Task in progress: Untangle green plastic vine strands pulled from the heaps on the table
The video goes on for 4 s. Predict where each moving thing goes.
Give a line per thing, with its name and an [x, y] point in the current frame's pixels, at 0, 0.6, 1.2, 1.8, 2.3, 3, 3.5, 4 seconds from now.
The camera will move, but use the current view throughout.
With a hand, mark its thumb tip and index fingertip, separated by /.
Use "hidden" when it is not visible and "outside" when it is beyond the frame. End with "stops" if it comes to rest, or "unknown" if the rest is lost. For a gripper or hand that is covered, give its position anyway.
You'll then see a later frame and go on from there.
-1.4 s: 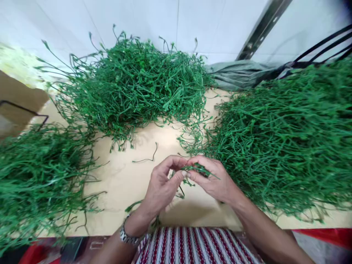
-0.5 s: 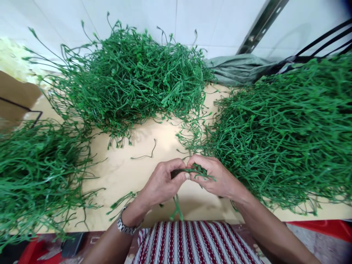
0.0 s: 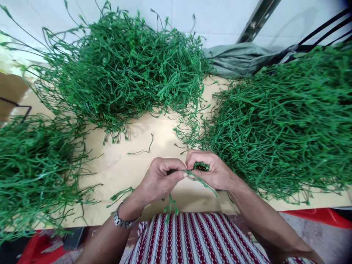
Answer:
tangled clump of green plastic vine strands: [173, 191] [178, 184] [173, 186] [177, 179] [183, 183] [175, 168] [175, 166] [166, 179]
small bundle of green plastic vine strands: [200, 167] [203, 162] [198, 169] [192, 176] [195, 181] [195, 151] [197, 155] [200, 167]
left hand: [187, 173]/[189, 179] [188, 165]/[188, 172] [182, 171]/[186, 176] [176, 172]/[177, 180] [174, 179]/[173, 186] [188, 150]/[185, 149] [183, 153]/[188, 151] [191, 165]/[187, 175]
right hand: [185, 172]/[191, 176] [189, 168]/[192, 167] [191, 170]/[190, 173] [200, 177]/[190, 176] [202, 180]/[196, 183] [185, 152]/[181, 147] [189, 154]/[187, 157] [195, 167]/[196, 174]

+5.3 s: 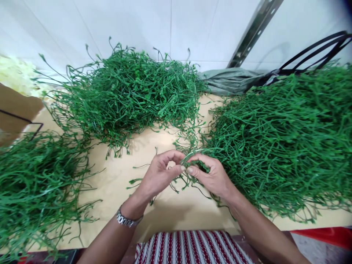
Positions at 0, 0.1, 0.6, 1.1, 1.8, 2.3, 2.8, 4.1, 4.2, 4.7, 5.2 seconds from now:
tangled clump of green plastic vine strands: [178, 176] [179, 178] [182, 178] [184, 188] [186, 181] [177, 185] [171, 189] [181, 193] [184, 189] [182, 171] [177, 188]
small bundle of green plastic vine strands: [200, 165] [200, 167] [197, 174] [202, 184] [205, 176] [196, 172] [201, 174] [202, 181] [204, 178] [203, 169] [199, 172]
left hand: [187, 167]/[187, 162] [189, 168]/[187, 166] [180, 173]/[187, 176] [180, 186]/[189, 195] [187, 177]/[188, 184] [190, 169]/[186, 168] [191, 176]/[185, 175] [196, 179]/[186, 187] [193, 173]/[188, 182] [185, 164]/[182, 172] [190, 163]/[184, 167]
right hand: [187, 168]/[186, 166] [187, 169]/[186, 168] [192, 176]/[190, 178] [196, 189]/[194, 195] [198, 180]/[199, 184] [184, 174]/[181, 171] [188, 178]/[189, 178] [188, 185]/[200, 193] [190, 178]/[201, 188] [195, 168]/[195, 175] [186, 174]/[185, 175]

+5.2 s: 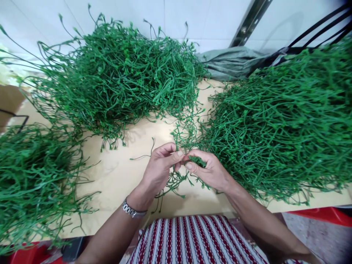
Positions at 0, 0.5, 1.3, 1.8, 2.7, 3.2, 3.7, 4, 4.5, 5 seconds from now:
tangled clump of green plastic vine strands: [175, 179] [178, 180] [175, 183] [178, 183] [165, 168] [167, 167] [166, 168] [173, 172] [174, 177] [172, 175]
small bundle of green plastic vine strands: [197, 161] [200, 161] [196, 161] [196, 164] outside hidden hidden hidden hidden hidden
left hand: [187, 153]/[182, 157] [183, 154]/[181, 157] [184, 153]/[178, 158] [182, 153]/[178, 154] [165, 140]/[161, 147] [168, 139]/[163, 149] [169, 134]/[164, 138] [182, 143]/[179, 144] [177, 163]/[176, 163] [167, 161]/[171, 163]
right hand: [184, 164]/[183, 165] [188, 162]/[187, 163] [186, 165]/[182, 167] [183, 167]/[181, 168] [333, 120]/[325, 115] [259, 117]/[275, 86] [256, 153]/[251, 132] [180, 164]/[177, 165] [180, 162]/[181, 161] [185, 157]/[188, 156]

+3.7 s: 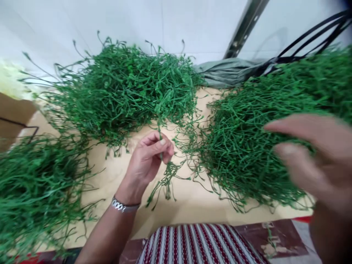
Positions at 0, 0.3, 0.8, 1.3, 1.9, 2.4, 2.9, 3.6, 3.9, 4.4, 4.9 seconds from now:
tangled clump of green plastic vine strands: [168, 173] [174, 177] [175, 183] [173, 180] [173, 176] [171, 181] [165, 177] [181, 183] [186, 186] [189, 187] [185, 194]
left hand: [169, 142]/[165, 145] [182, 149]/[179, 150] [178, 168]/[177, 169] [168, 167]/[172, 168] [165, 169]/[167, 172] [169, 177]/[172, 175] [157, 168]/[162, 170] [172, 179]/[180, 181] [177, 178]/[183, 180] [181, 180]/[185, 183] [174, 186]/[177, 194]
right hand: [250, 156]/[243, 137] [181, 169]/[178, 170] [180, 167]/[182, 167] [186, 163]/[188, 162] [181, 173]/[184, 170] [180, 180]/[182, 178] [178, 195]/[162, 191] [180, 187]/[172, 171] [183, 180]/[178, 176] [189, 178]/[188, 180] [191, 184]/[193, 192]

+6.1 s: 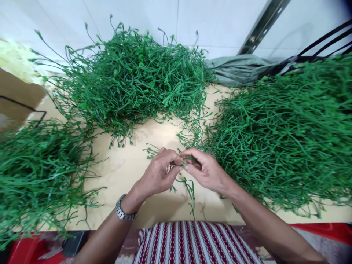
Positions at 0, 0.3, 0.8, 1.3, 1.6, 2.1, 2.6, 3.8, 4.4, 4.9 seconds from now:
tangled clump of green plastic vine strands: [184, 175] [182, 175] [183, 178] [182, 179] [184, 181] [183, 183] [184, 184] [184, 172] [191, 179] [192, 190]
left hand: [178, 165]/[179, 169] [181, 163]/[181, 165] [181, 166]/[181, 165] [178, 169]/[183, 169] [182, 167]/[183, 169] [183, 166]/[185, 168] [184, 169]/[187, 172] [177, 160]/[184, 164] [190, 165]/[188, 172] [200, 174]/[191, 181]
right hand: [185, 166]/[180, 160] [185, 163]/[181, 157] [188, 166]/[183, 167] [191, 167]/[185, 169] [188, 167]/[180, 166] [182, 170]/[181, 168] [186, 171]/[187, 174] [198, 159]/[195, 166] [196, 165]/[199, 173] [196, 173]/[199, 180]

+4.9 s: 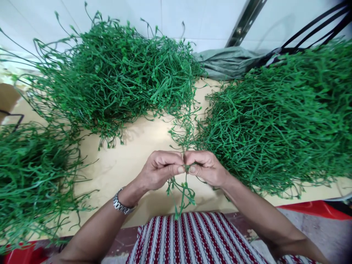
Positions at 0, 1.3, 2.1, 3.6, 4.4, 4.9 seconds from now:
tangled clump of green plastic vine strands: [183, 186] [178, 178] [180, 186] [184, 198] [185, 163] [180, 166]
left hand: [190, 170]/[182, 178] [178, 164]/[175, 176] [191, 173]/[188, 183] [178, 191]/[172, 204] [181, 165]/[188, 169] [179, 152]/[178, 151]
right hand: [186, 169]/[190, 175] [182, 167]/[188, 173] [191, 172]/[189, 176] [197, 186]/[202, 196] [180, 156]/[177, 161] [178, 160]/[175, 160]

